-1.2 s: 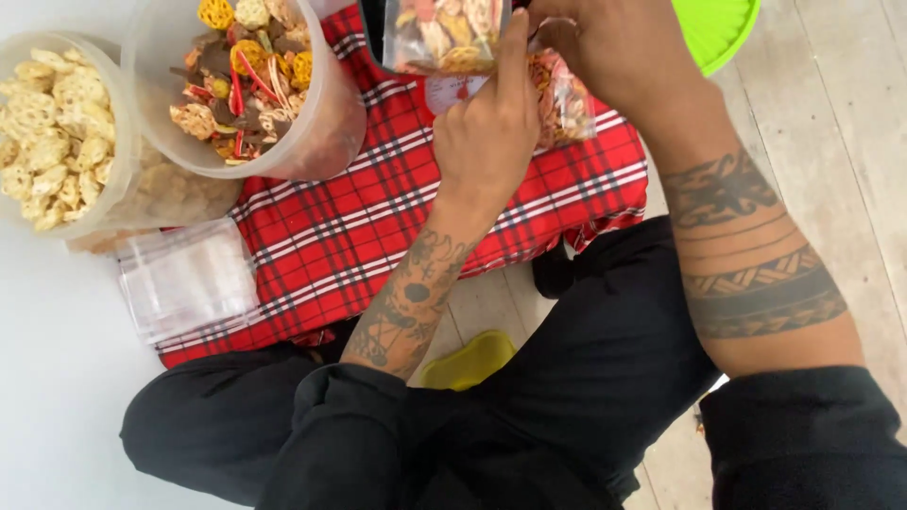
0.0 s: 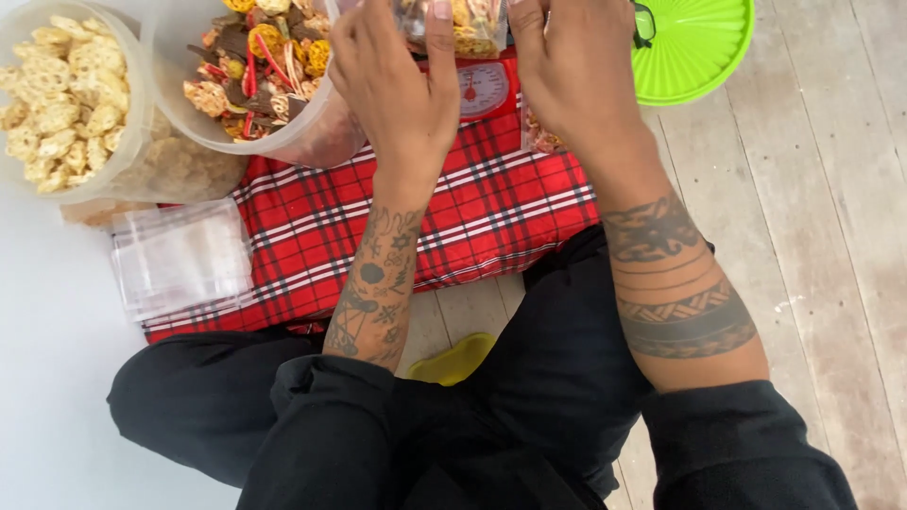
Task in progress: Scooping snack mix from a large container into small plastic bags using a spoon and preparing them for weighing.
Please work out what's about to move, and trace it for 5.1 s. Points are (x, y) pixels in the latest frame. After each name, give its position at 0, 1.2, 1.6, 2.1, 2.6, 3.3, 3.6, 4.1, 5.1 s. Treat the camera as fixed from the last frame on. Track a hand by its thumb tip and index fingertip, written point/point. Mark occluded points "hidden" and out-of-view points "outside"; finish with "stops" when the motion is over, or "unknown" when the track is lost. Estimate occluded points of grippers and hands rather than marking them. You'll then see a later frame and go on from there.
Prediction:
filled clear zip bag of snack mix: (456, 24) (524, 226) (518, 239) (485, 231) (490, 207) (556, 162) (553, 155) (565, 159) (477, 174)
filled clear bag of orange snack mix: (543, 125) (543, 125) (543, 125) (543, 125) (528, 100) (544, 77) (540, 71) (542, 72) (497, 76)
left hand: (444, 17)/outside (517, 273)/(517, 245) (480, 227)/(489, 219) (449, 209)/(440, 187) (484, 258)/(499, 202) (549, 193)/(569, 142) (549, 192)/(568, 140) (553, 199)/(551, 136) (364, 196)/(347, 184)
right hand: outside (555, 274)/(553, 210) (573, 224)/(574, 180) (549, 187)/(560, 148) (532, 152)/(533, 111) (572, 107)/(558, 96) (554, 102)/(557, 97) (559, 105)/(558, 93) (502, 147)/(530, 128)

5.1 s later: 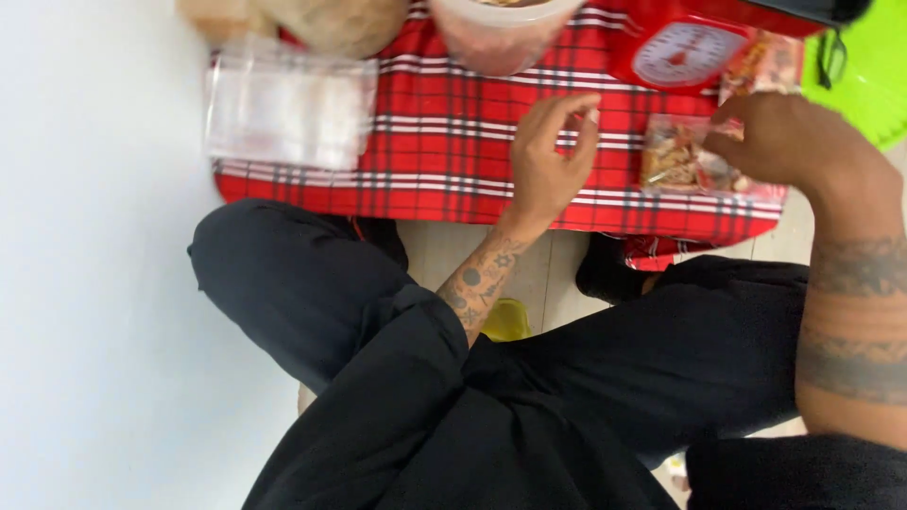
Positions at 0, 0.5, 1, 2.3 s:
empty clear plastic zip bag: (291, 108) (269, 100) (228, 102) (511, 127)
left hand: (594, 118)/(595, 98) (354, 117)/(325, 92) (335, 140)/(285, 135) (555, 207)/(471, 47)
right hand: (705, 135)/(727, 130) (539, 145)/(541, 114) (495, 175)/(488, 145) (523, 224)/(532, 40)

